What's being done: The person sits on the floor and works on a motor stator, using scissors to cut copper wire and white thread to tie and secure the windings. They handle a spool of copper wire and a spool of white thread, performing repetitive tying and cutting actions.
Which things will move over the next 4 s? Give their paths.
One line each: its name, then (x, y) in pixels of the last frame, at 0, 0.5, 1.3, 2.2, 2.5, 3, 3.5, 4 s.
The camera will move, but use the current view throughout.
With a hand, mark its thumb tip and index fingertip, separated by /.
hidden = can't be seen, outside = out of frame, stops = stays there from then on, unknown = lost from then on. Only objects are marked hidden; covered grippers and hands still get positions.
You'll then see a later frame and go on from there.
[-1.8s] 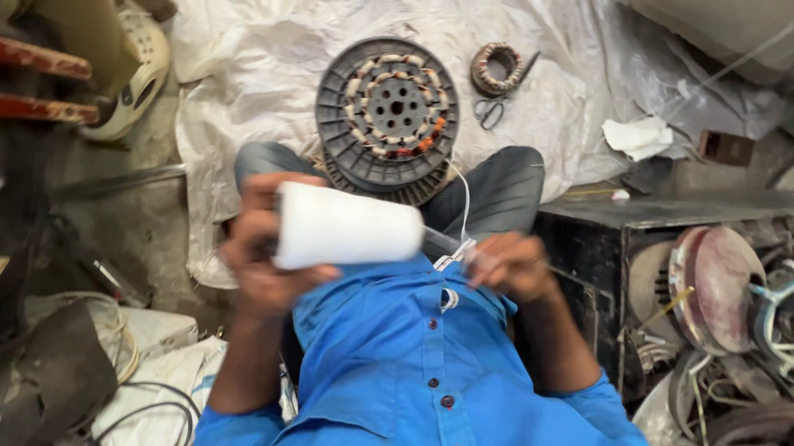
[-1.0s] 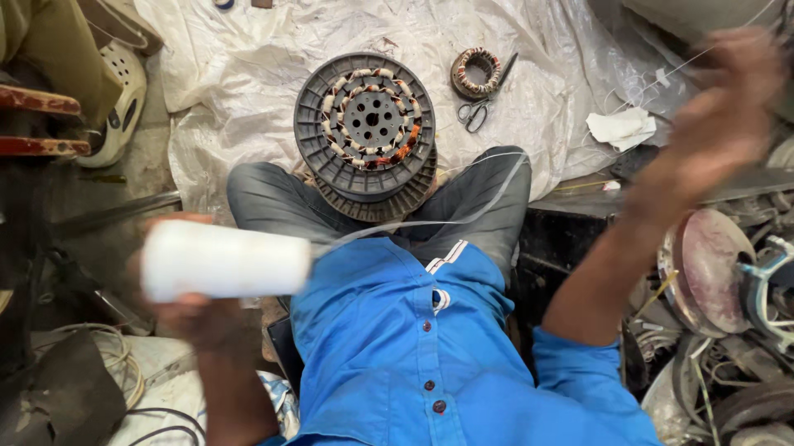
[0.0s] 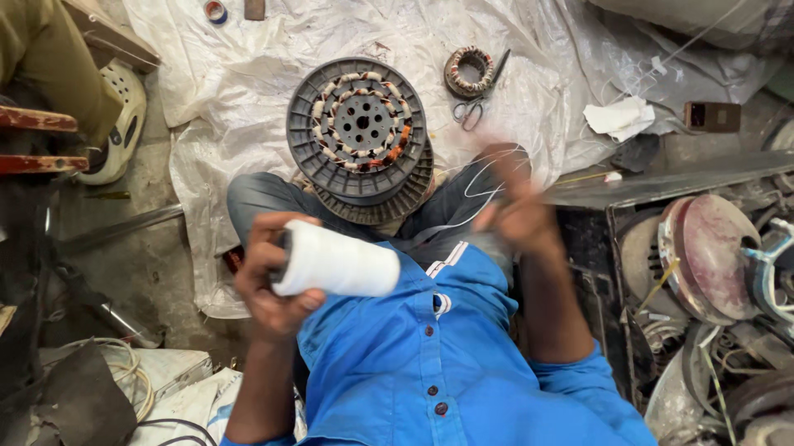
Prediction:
white thread spool: (335, 261) (276, 253) (226, 246) (215, 251) (222, 262) (252, 252) (344, 269) (325, 251)
left hand: (314, 298)/(291, 264) (258, 291)/(244, 249) (175, 283)/(180, 245) (174, 290)/(174, 248) (171, 296)/(190, 242) (191, 283)/(211, 227) (303, 290)/(314, 260) (333, 261)/(300, 208)
right hand: (489, 203)/(495, 151) (488, 216)/(484, 181) (629, 128)/(629, 133) (573, 174)/(557, 180) (557, 152)/(579, 133) (415, 271)/(405, 273) (388, 270)/(381, 259) (431, 231)/(427, 218)

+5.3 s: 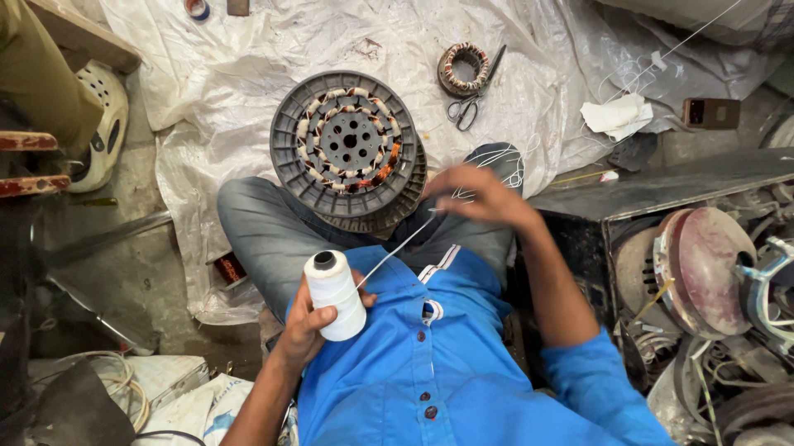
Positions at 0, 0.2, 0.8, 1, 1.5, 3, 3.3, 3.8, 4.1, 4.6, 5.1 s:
white thread spool: (335, 295) (320, 297) (318, 290) (321, 280) (313, 282) (273, 256) (299, 271) (314, 270) (331, 273) (337, 279) (343, 287)
large metal scissors: (475, 94) (475, 94) (472, 93) (467, 91) (469, 88) (403, 302) (404, 296) (389, 297) (389, 286) (396, 296) (402, 301)
length of white thread: (491, 171) (478, 178) (455, 158) (454, 140) (452, 138) (495, 213) (495, 220) (467, 210) (462, 204) (471, 199) (474, 199)
left hand: (329, 311)/(346, 271) (320, 311)/(327, 265) (299, 301)/(352, 273) (303, 289)/(355, 264) (296, 297)/(333, 251) (293, 276)/(251, 208) (295, 295)/(311, 205) (304, 295)/(327, 236) (321, 290)/(354, 248) (327, 296)/(361, 255) (338, 307)/(351, 238)
right hand: (443, 200)/(437, 188) (464, 99)/(469, 98) (445, 119)/(468, 98) (441, 123)/(465, 110) (443, 118)/(472, 108) (456, 348)/(389, 306) (458, 338)/(380, 303) (467, 332)/(367, 318) (472, 318)/(369, 314) (485, 331)/(379, 324) (493, 344)/(379, 322)

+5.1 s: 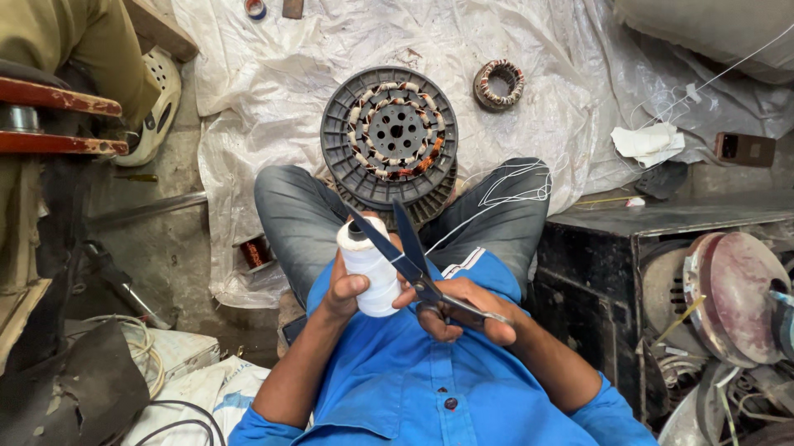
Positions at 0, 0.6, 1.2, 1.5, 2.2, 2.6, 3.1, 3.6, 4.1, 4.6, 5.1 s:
white thread spool: (370, 265) (351, 269) (384, 265) (424, 253) (599, 71) (555, 111) (534, 129) stops
large metal scissors: (424, 287) (522, 105) (466, 87) stops
length of white thread: (509, 191) (512, 189) (522, 173) (533, 170) (527, 172) (524, 168) (513, 166) (506, 179) (500, 182) (517, 185) (524, 185)
left hand: (364, 281)/(382, 219) (340, 277)/(375, 261) (380, 272)/(404, 247) (430, 260)/(424, 222) (413, 255)/(418, 234) (408, 255)/(415, 246) (413, 247)/(413, 225) (420, 255)/(411, 252) (419, 256)/(410, 251) (392, 220)/(396, 210) (370, 181)/(374, 170)
right hand: (516, 334)/(399, 307) (503, 142)/(523, 106) (476, 114)/(477, 104) (470, 268)/(449, 211) (592, 107)/(624, 105) (547, 110)/(569, 104) (531, 123)/(534, 122) (428, 234)/(415, 230) (436, 231)/(417, 231) (485, 214)/(479, 210) (467, 224)/(463, 219)

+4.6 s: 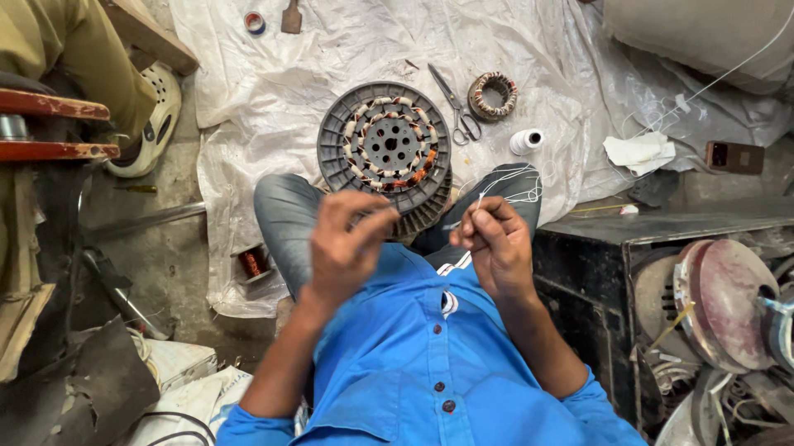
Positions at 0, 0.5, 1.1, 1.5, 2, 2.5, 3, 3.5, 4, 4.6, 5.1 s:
length of white thread: (509, 188) (516, 189) (500, 193) (496, 191) (493, 190) stops
thin copper wire piece: hidden hidden (401, 221) (389, 224) (377, 223) (371, 226) (381, 227) (397, 263) (403, 268) (412, 274) (413, 274)
left hand: (388, 223)/(392, 214) (366, 186)/(370, 175) (408, 246)/(402, 239) (404, 253)/(405, 243) (398, 258)/(406, 248) (399, 254)/(405, 246) (411, 262)/(406, 257) (402, 265)/(392, 262) (409, 270)/(404, 268) stops
right hand: (479, 217)/(473, 213) (461, 227)/(457, 222) (416, 235)/(416, 229) (411, 245)/(405, 236) (426, 253)/(416, 247) (427, 258)/(419, 248) (437, 249)/(431, 251) (430, 259)/(420, 261) (436, 268)/(429, 268) (439, 259)/(435, 261) (438, 261)/(433, 264)

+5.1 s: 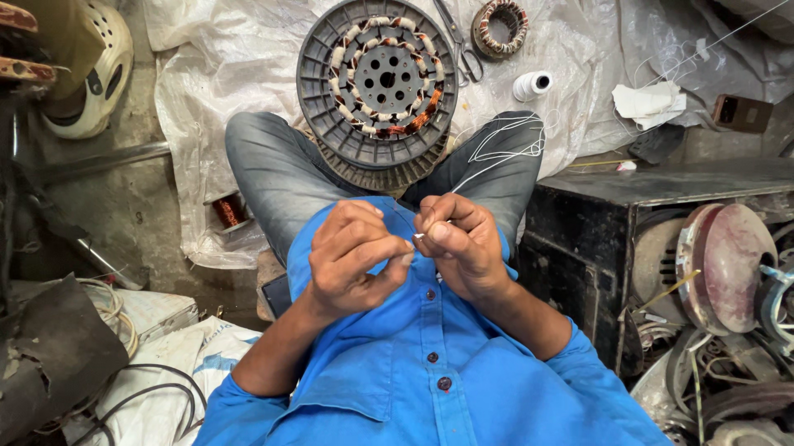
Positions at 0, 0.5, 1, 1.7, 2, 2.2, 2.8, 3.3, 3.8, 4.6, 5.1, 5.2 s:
thin copper wire piece: (411, 245) (414, 243) (416, 246) (411, 243) (408, 245) (408, 245) (410, 243) (418, 236) (415, 227) (415, 203) (400, 207) (395, 203)
left hand: (410, 245)/(402, 243) (419, 252)/(407, 239) (414, 245)/(407, 238) (405, 255)/(398, 248) (403, 254)/(394, 246) (406, 254)/(397, 245) (406, 252)/(397, 244) (410, 252)/(405, 244) (409, 244)/(403, 236) (399, 235)/(391, 229) (383, 212)/(377, 200) (361, 211)/(364, 193)
right hand: (438, 230)/(432, 233) (428, 246)/(432, 241) (429, 253)/(431, 247) (438, 242)/(436, 240) (437, 239)/(428, 240) (436, 237)/(425, 242) (432, 247)/(422, 252) (425, 235)/(436, 229) (440, 237)/(434, 242) (434, 235)/(439, 235) (420, 227)/(417, 221) (420, 217)/(419, 203)

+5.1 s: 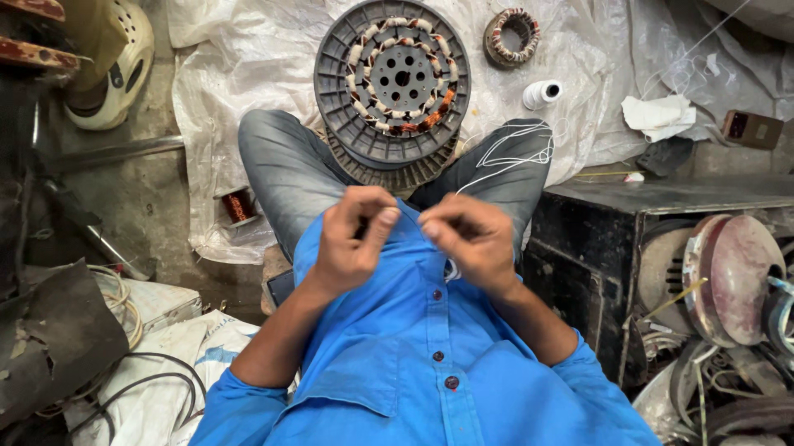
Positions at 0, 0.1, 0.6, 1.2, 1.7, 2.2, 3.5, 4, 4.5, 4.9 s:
left hand: (392, 212)/(387, 201) (371, 211)/(375, 193) (411, 212)/(428, 200) (398, 218)/(406, 210) (408, 230)/(407, 214) (388, 226)/(396, 213) (403, 238)/(411, 240) (402, 216)/(417, 195) (400, 226)/(414, 205) (400, 228)/(416, 207)
right hand: (428, 229)/(425, 223) (429, 219)/(428, 205) (398, 228)/(403, 211) (405, 227)/(412, 217) (415, 218)/(411, 204) (407, 217)/(402, 200) (410, 233)/(410, 218) (423, 217)/(427, 206) (424, 220)/(426, 226) (419, 227)/(428, 218)

